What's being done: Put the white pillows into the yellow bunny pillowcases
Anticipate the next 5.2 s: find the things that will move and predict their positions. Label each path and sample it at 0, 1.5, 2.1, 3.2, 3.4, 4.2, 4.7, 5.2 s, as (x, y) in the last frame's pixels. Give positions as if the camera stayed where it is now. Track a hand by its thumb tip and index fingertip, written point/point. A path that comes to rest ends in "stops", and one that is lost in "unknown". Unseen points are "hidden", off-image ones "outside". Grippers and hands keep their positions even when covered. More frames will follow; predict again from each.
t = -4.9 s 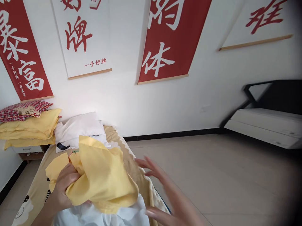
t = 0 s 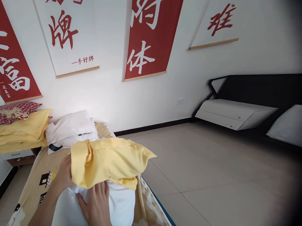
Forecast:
yellow bunny pillowcase: (109, 162) (68, 200) (75, 179) (75, 176) (76, 175) (68, 184) (69, 185) (64, 189)
white pillow: (106, 206) (127, 213) (128, 204) (126, 205) (127, 206) (130, 210) (129, 203) (129, 201)
right hand: (77, 192)/(84, 174) (79, 200)/(83, 187) (88, 216)/(87, 189) (83, 207)/(83, 189) (84, 199)/(90, 187) (92, 190)/(89, 186) (85, 208)/(85, 193) outside/(85, 214)

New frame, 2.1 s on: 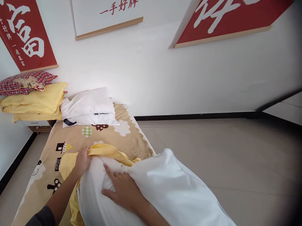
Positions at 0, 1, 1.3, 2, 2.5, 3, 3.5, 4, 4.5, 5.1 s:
yellow bunny pillowcase: (92, 154) (92, 151) (92, 151) (86, 159) (86, 159) (80, 160) (82, 162) (78, 166) (72, 161) (71, 162)
white pillow: (156, 191) (151, 191) (153, 192) (157, 197) (153, 188) (150, 184) (152, 184) (148, 178) (138, 179) (133, 180)
left hand: (89, 155)/(92, 151) (88, 154)/(89, 151) (87, 152)/(89, 151) (110, 161)/(111, 164) (107, 162)/(110, 165) (94, 152)/(94, 152) (105, 168)/(107, 169) (96, 198)/(98, 194) (78, 182)/(80, 184) (83, 189)/(81, 183)
right hand: (105, 189)/(104, 165) (101, 181)/(100, 165) (103, 175)/(108, 165) (111, 169)/(107, 163) (101, 180)/(101, 167) (116, 211)/(100, 184) (111, 190)/(103, 171) (113, 189)/(103, 182) (92, 169)/(89, 171) (95, 173)/(89, 171)

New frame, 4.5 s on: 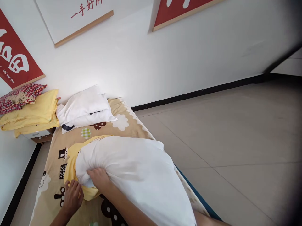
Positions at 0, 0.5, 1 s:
left hand: (81, 189)/(83, 191) (88, 196)/(86, 190) (95, 204)/(95, 203)

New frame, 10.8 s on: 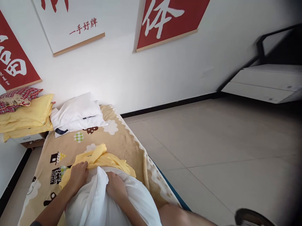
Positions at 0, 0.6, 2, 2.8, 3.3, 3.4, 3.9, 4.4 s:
yellow bunny pillowcase: (97, 159) (98, 151) (93, 146) (94, 144) (99, 149) (102, 148) (113, 154) (103, 142)
white pillow: (112, 201) (118, 191) (105, 183) (103, 181) (109, 184) (113, 184) (132, 197) (109, 180)
left hand: (86, 168)/(88, 169) (93, 156)/(96, 153) (95, 153)/(96, 158) (96, 160)/(99, 162) (85, 171)/(85, 161) (87, 165)/(88, 161) (77, 167)/(83, 170) (71, 158)/(77, 148)
right hand: (107, 179)/(103, 181) (98, 164)/(93, 161) (110, 189)/(108, 170) (104, 165)/(97, 155) (104, 165)/(102, 165) (104, 169)/(102, 169) (112, 171)/(105, 176) (133, 195)/(130, 169)

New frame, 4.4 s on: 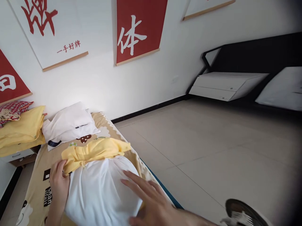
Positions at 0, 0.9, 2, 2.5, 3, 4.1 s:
yellow bunny pillowcase: (93, 151) (95, 140) (101, 199) (104, 178) (73, 179) (75, 172)
white pillow: (101, 191) (91, 179) (94, 164) (90, 152) (101, 170) (94, 197)
left hand: (62, 173)/(69, 161) (90, 151)/(95, 151) (85, 130)/(88, 131) (85, 165)/(85, 165) (89, 177)/(83, 181) (70, 197)/(66, 209)
right hand: (125, 204)/(119, 176) (98, 185)/(101, 168) (107, 176)/(105, 165) (117, 183)/(115, 173) unknown

